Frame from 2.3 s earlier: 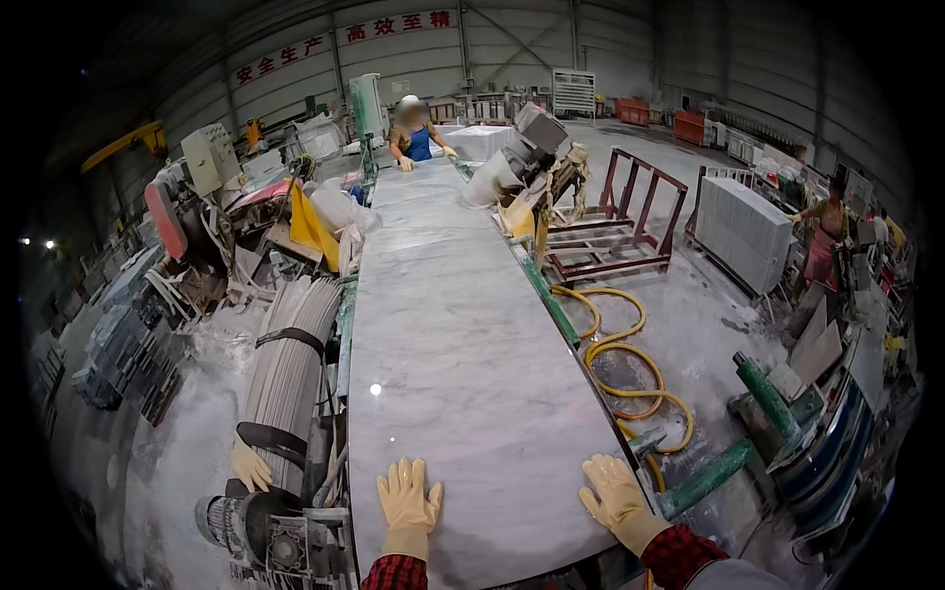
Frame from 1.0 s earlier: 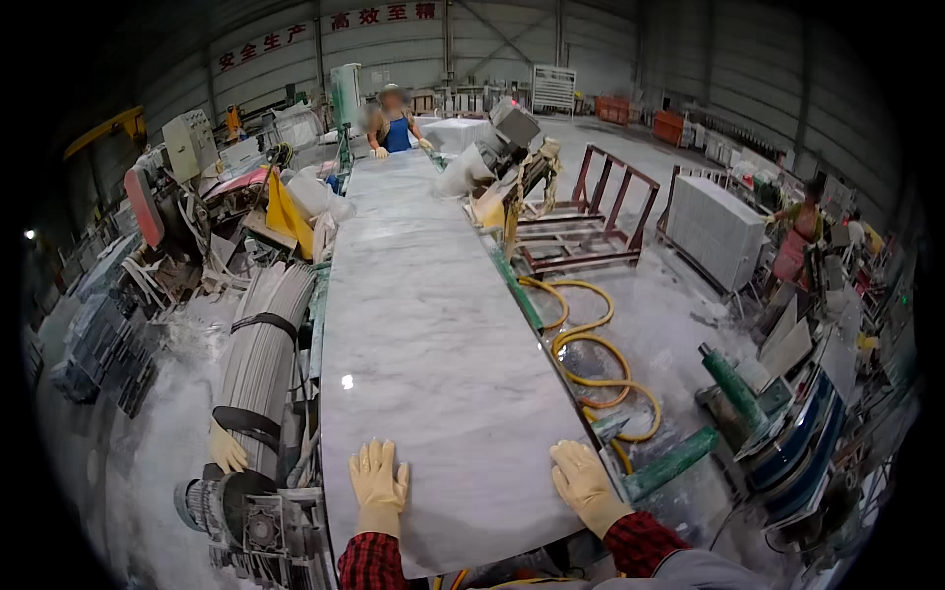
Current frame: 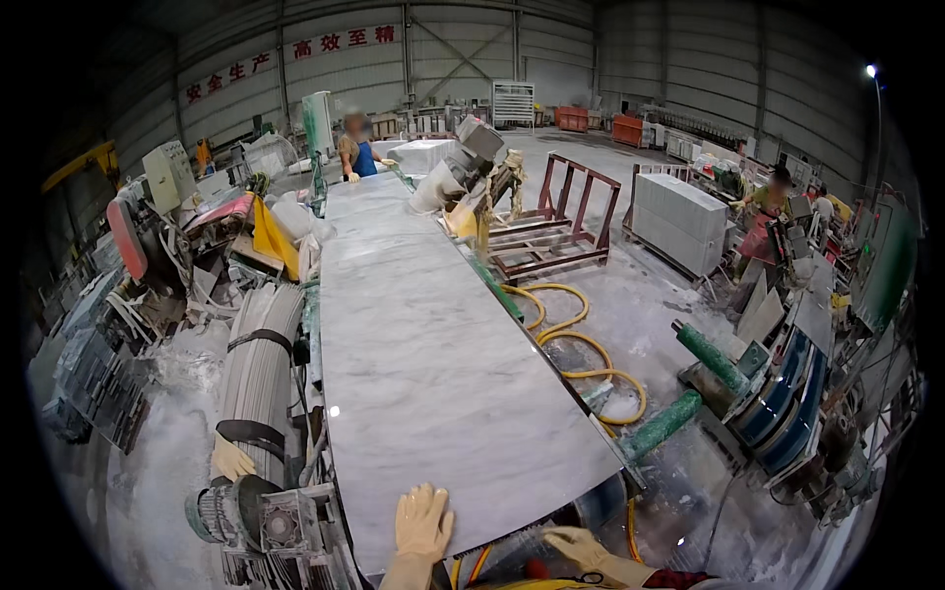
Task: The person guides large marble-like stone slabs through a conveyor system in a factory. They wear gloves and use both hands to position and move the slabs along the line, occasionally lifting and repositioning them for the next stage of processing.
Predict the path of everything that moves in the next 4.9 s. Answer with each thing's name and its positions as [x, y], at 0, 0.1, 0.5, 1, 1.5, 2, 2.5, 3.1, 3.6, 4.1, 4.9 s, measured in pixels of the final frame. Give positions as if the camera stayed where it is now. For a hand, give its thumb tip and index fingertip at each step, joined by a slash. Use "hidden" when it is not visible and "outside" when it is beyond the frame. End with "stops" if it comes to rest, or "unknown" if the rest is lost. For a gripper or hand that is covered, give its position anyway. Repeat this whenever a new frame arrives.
white marble slab: [477, 484] [478, 489] [481, 487] [495, 499] [505, 493] [532, 495] [660, 441] [775, 426] [779, 447] [795, 408] [814, 369]
left hand: [451, 516]/[443, 493] [446, 528]/[441, 505] [414, 532]/[407, 510] [450, 574]/[440, 547] [471, 469]/[451, 474] [469, 485]/[441, 472] [524, 436]/[487, 438] [708, 418]/[698, 437] [725, 434]/[709, 442] [740, 420]/[730, 430] [748, 398]/[746, 409]
right hand: [546, 541]/[544, 535] [539, 533]/[526, 537] [516, 512]/[510, 512] [538, 543]/[536, 558] [539, 555]/[544, 568] [524, 571]/[524, 563] [620, 504]/[606, 505] [776, 448]/[770, 460] [772, 473]/[767, 489] [754, 522]/[745, 529] [792, 463]/[786, 471]

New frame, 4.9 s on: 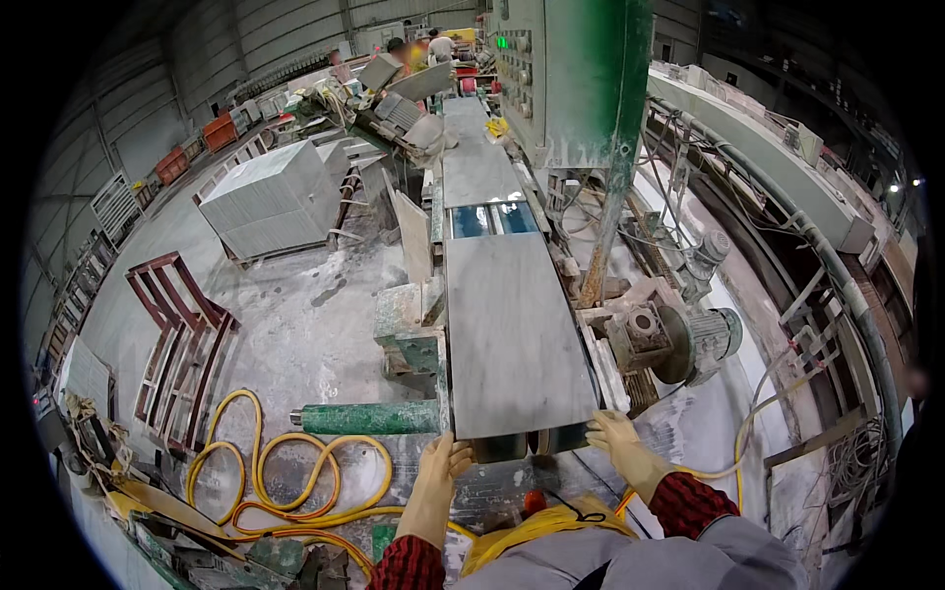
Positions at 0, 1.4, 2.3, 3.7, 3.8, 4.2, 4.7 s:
white marble slab: [515, 327] [514, 249] [470, 262] stops
left hand: [451, 431]/[463, 439] [478, 350]/[478, 356] outside unknown
right hand: [595, 411]/[595, 415] [564, 337]/[551, 352] [415, 481]/[437, 488] outside outside outside outside

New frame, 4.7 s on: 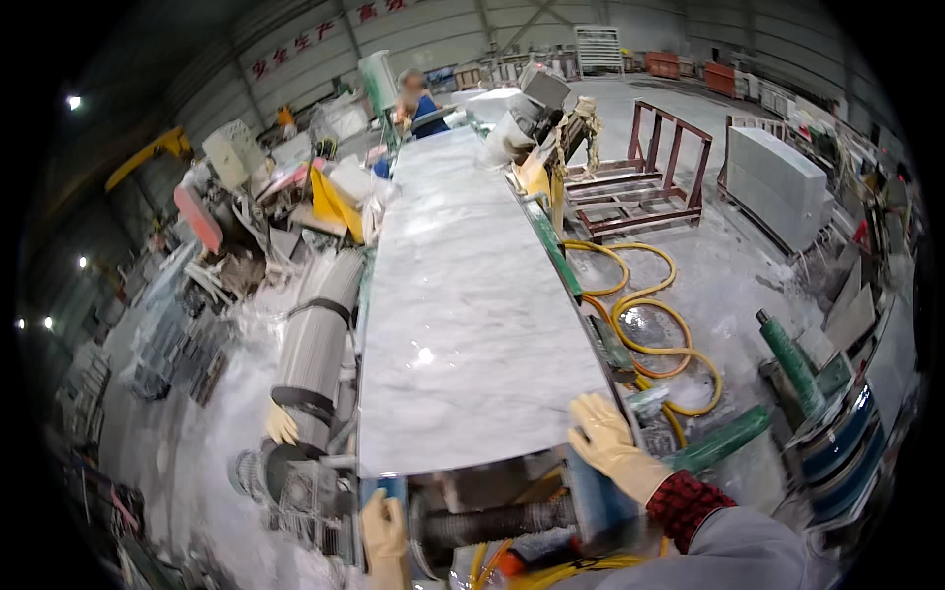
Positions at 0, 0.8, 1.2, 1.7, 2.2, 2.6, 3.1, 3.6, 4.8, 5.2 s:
left hand: [394, 500]/[387, 495] [397, 461]/[387, 443] [397, 455]/[387, 437] [396, 465]/[387, 448] [396, 462]/[385, 443] [399, 474]/[389, 456] [400, 468]/[390, 453] [401, 471]/[389, 454] stops
right hand: [573, 431]/[578, 403] [582, 432]/[584, 410] [584, 428]/[586, 409] [589, 432]/[587, 414] [590, 432]/[587, 416] [590, 439]/[587, 422] [594, 437]/[592, 421] [593, 439]/[592, 423] [596, 445]/[593, 427] [597, 448]/[596, 430]

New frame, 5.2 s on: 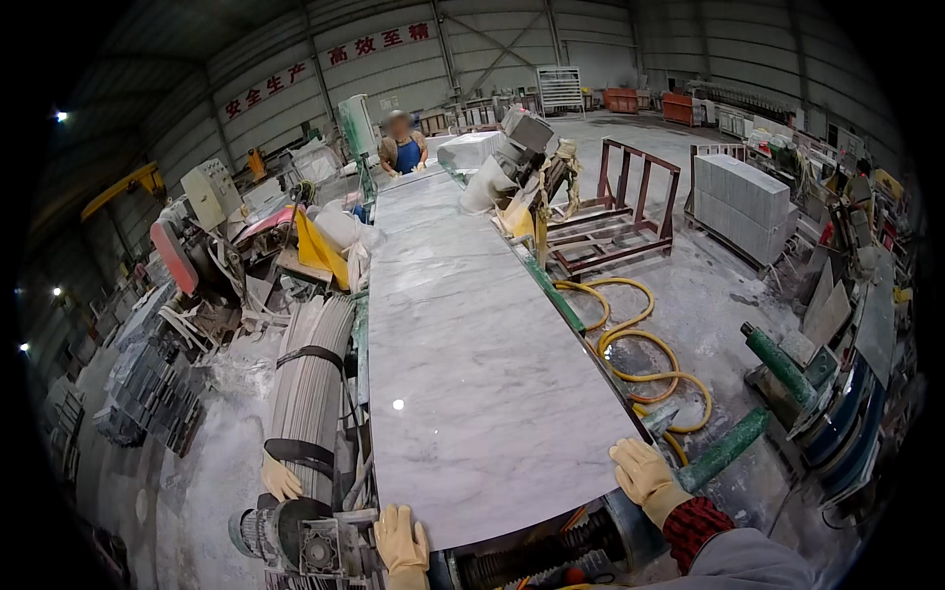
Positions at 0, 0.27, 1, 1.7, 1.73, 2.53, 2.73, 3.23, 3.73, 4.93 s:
white marble slab: [496, 457] [496, 459] [496, 461] [499, 464] [499, 465] [499, 470] [499, 471] [502, 472] [501, 476] [500, 484]
left hand: [419, 526]/[406, 510] [419, 527]/[405, 512] [420, 530]/[406, 514] [421, 533]/[407, 518] [421, 533]/[407, 518] [421, 537]/[407, 521] [421, 538]/[407, 522] [421, 540]/[408, 524] [422, 542]/[407, 526] [430, 504]/[415, 482]

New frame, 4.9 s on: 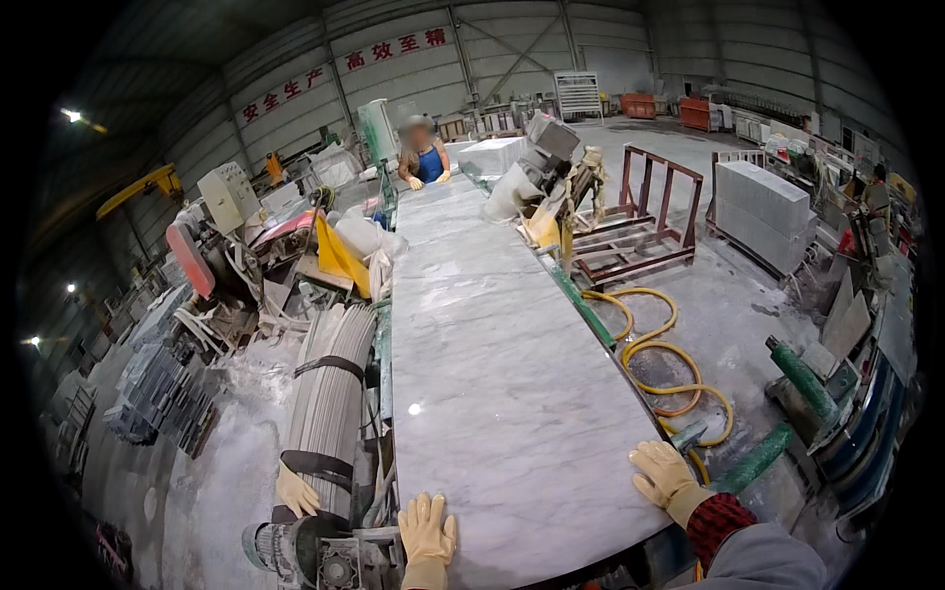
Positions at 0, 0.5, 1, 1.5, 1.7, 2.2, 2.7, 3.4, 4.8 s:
white marble slab: [527, 501] [527, 501] [530, 509] [531, 509] [530, 513] [535, 514] [534, 517] [536, 520] [550, 525]
right hand: [638, 479]/[636, 457] [641, 477]/[639, 457] [646, 480]/[642, 460] [645, 480]/[643, 460] [645, 479]/[644, 460] [646, 480]/[645, 462] [647, 482]/[646, 464] [650, 484]/[649, 466] [678, 532]/[687, 508]

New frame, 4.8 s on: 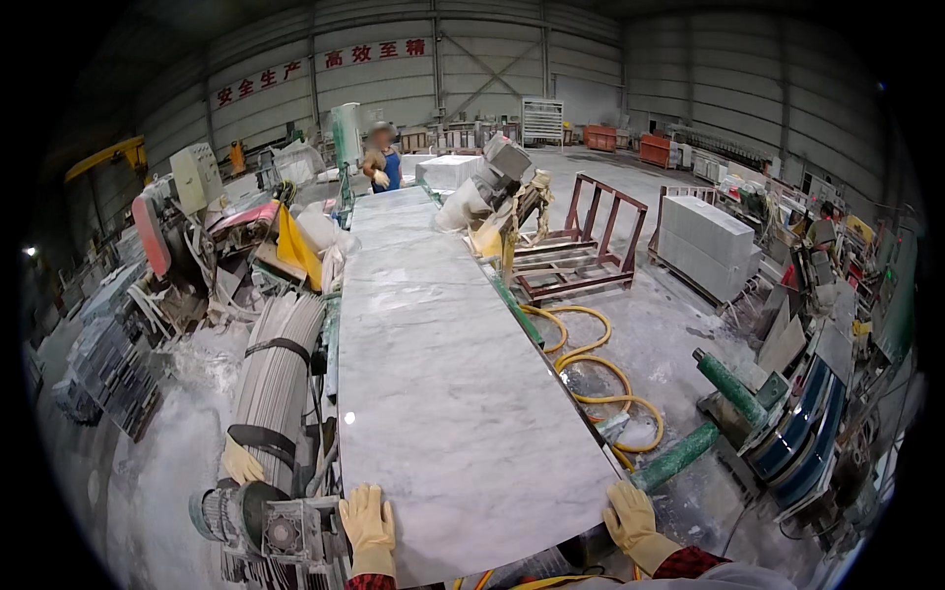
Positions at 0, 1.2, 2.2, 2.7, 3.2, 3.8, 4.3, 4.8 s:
white marble slab: [480, 501] [480, 507] [487, 513] [487, 521] [489, 526] [492, 528] [511, 513] [697, 446]
left hand: [388, 506]/[376, 490] [385, 513]/[373, 496] [386, 519]/[374, 502] [386, 523]/[372, 504] [419, 489]/[411, 470] [443, 478]/[429, 477] [435, 500]/[410, 499] [624, 468]/[592, 480]
right hand: [605, 513]/[612, 490] [612, 524]/[618, 500] [600, 552]/[610, 549] [556, 548]/[575, 564] [558, 556]/[575, 572] [558, 556]/[567, 574] [563, 553]/[554, 556] [737, 469]/[732, 468]

